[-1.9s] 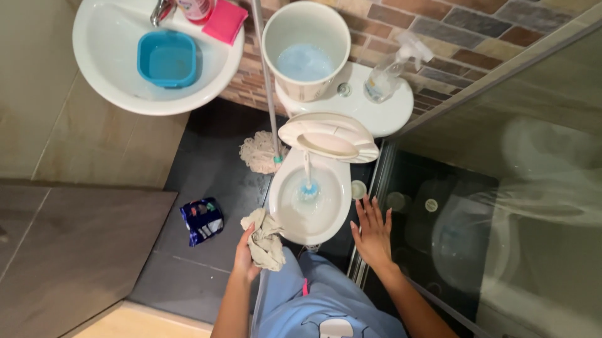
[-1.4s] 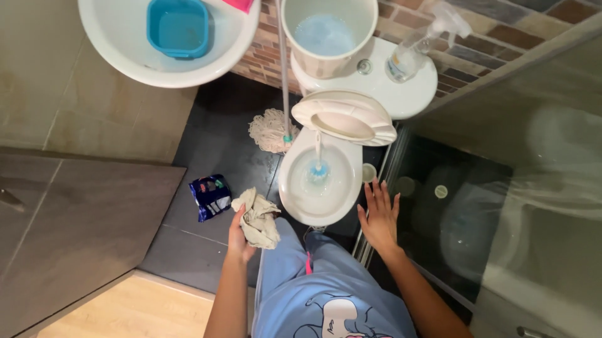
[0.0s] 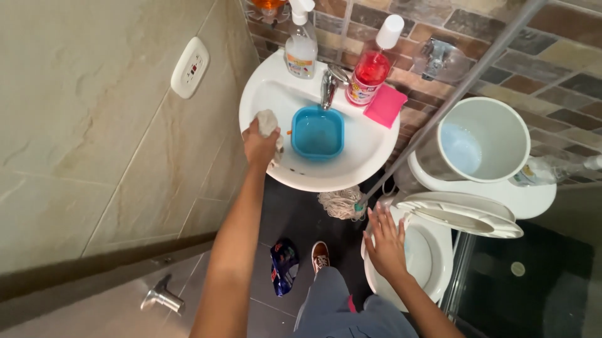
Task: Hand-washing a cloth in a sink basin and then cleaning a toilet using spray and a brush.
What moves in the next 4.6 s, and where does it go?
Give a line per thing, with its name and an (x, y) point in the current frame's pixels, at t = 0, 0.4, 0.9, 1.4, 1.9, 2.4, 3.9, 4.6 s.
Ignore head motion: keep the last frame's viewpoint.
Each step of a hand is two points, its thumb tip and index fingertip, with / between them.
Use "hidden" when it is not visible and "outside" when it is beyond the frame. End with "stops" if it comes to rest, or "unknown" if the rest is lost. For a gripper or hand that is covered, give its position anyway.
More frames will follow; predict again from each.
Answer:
spray bottle with orange liquid: (269, 6) (269, 6) outside outside outside (467, 114) outside outside
left hand: (278, 130)/(256, 118) (273, 97)/(253, 90) outside outside outside (511, 50)/(513, 29) outside outside
right hand: (364, 234)/(367, 210) (365, 229)/(370, 205) (342, 186)/(349, 160) (355, 192)/(365, 165) (461, 184)/(498, 156) (594, 258)/outside (325, 134)/(330, 100) (417, 151)/(437, 118)

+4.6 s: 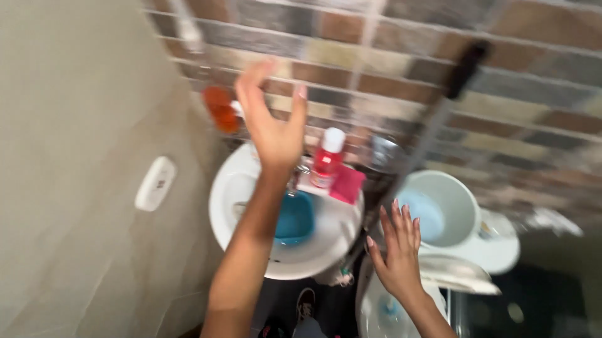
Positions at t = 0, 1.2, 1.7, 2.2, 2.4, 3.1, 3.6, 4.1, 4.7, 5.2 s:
clear spray bottle: (517, 224) (504, 220) outside (584, 320) (565, 321) (504, 328) (503, 309) (576, 295) outside (566, 337)
left hand: (297, 89)/(276, 66) (513, 236)/(505, 222) outside outside (601, 336)/(588, 306) (530, 336)/(511, 307) (527, 333)/(501, 285) (421, 296)/(416, 274) outside outside
right hand: (372, 242)/(383, 211) outside outside (500, 325)/(557, 331) (489, 328)/(542, 321) (464, 334)/(501, 300) (473, 303)/(501, 274) (561, 268)/(568, 251) (532, 291)/(528, 292) (531, 289)/(531, 292)

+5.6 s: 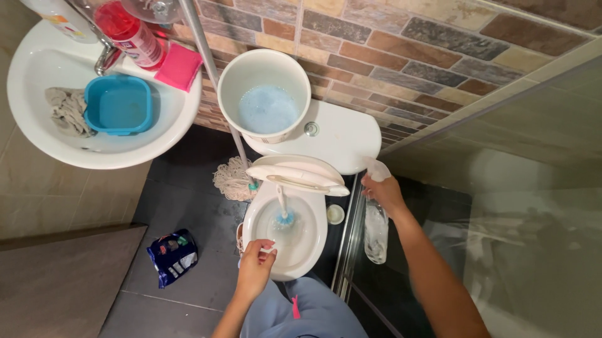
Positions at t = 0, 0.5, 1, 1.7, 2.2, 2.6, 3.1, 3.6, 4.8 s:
beige cloth: (69, 111) (69, 111) (69, 111) (69, 111) (69, 111) (69, 111) (69, 111) (67, 102) (43, 157)
clear spray bottle: (376, 216) (377, 217) (370, 220) (159, 35) outside outside outside stops
left hand: (273, 252)/(274, 246) (274, 251)/(275, 246) (275, 248)/(276, 244) (223, 241)/(219, 228) (154, 237)/(151, 227) (129, 212)/(127, 203) (114, 185)/(112, 177) (91, 135)/(79, 114) (24, 180)/(19, 170)
right hand: (362, 178)/(364, 180) (366, 176)/(372, 174) (360, 183)/(364, 165) outside outside outside outside outside (143, 177)/(139, 156)

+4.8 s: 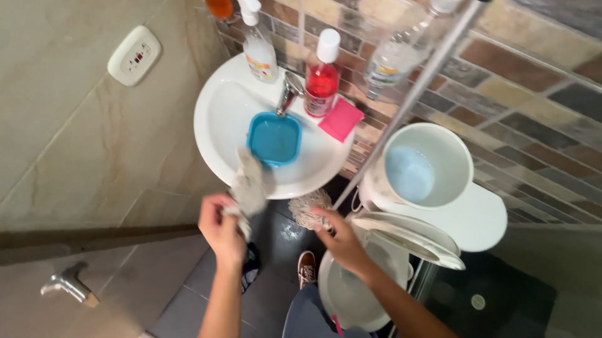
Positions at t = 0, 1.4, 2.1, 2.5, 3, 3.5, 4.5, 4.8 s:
beige cloth: (246, 191) (485, 228) (473, 205) (491, 226) (481, 229) (466, 203) (492, 246) (491, 270)
white toilet seat: (404, 242) (404, 242) (404, 242) (404, 242) (404, 242) (388, 273) (370, 283) (370, 283)
left hand: (236, 212)/(235, 202) (488, 279)/(486, 271) (482, 259)/(480, 250) (505, 287)/(503, 279) (498, 277)/(499, 271) (482, 241)/(479, 234) (510, 285)/(508, 278) (512, 304)/(512, 299)
right hand: (316, 225)/(316, 205) (449, 232)/(471, 212) (436, 207)/(435, 189) (459, 232)/(455, 218) (454, 239)/(444, 222) (433, 199)/(431, 194) (470, 247)/(474, 233) (475, 270)/(476, 258)

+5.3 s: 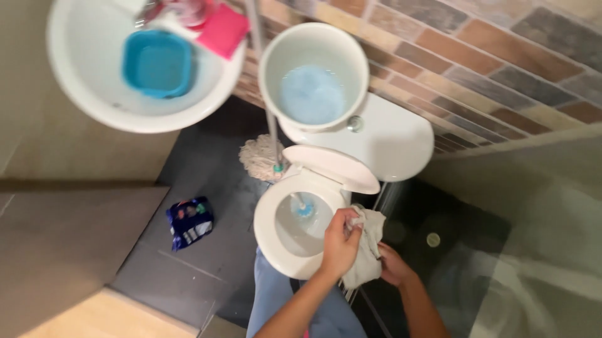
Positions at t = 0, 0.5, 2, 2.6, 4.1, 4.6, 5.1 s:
beige cloth: (365, 246) (280, 242) (63, 45) (68, 48) (67, 54) stops
clear spray bottle: hidden hidden outside outside (198, 149) (195, 165) (213, 178)
pink sponge: (223, 30) (223, 30) (223, 30) (223, 30) (201, 85) (93, 70) (98, 49)
left hand: (358, 226)/(357, 218) (274, 257)/(271, 213) (95, 62)/(67, 41) (82, 61)/(72, 47) (204, 92)/(199, 83) (82, 68)/(89, 60) (88, 15)/(100, 31)
right hand: (369, 246)/(359, 239) (302, 208)/(289, 215) outside outside (184, 119)/(210, 89) (185, 136)/(212, 103) (209, 153)/(217, 139)

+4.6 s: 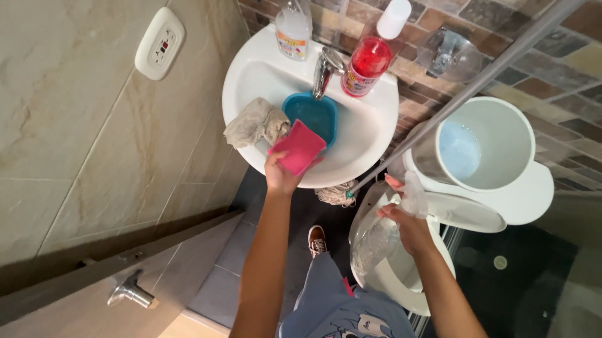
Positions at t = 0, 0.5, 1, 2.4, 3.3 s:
clear spray bottle: (384, 230) (390, 239) (393, 244) (386, 257) (398, 293)
pink sponge: (298, 147) (297, 129) (296, 114) (286, 124) (285, 164)
left hand: (286, 145)/(284, 135) (289, 98)/(294, 110) (283, 84)/(294, 100) (281, 94)/(290, 113) (289, 143)/(282, 139)
right hand: (388, 209)/(400, 175) (394, 218)/(396, 204) (397, 218)/(412, 190) (388, 230)/(398, 197) (398, 274)/(404, 237)

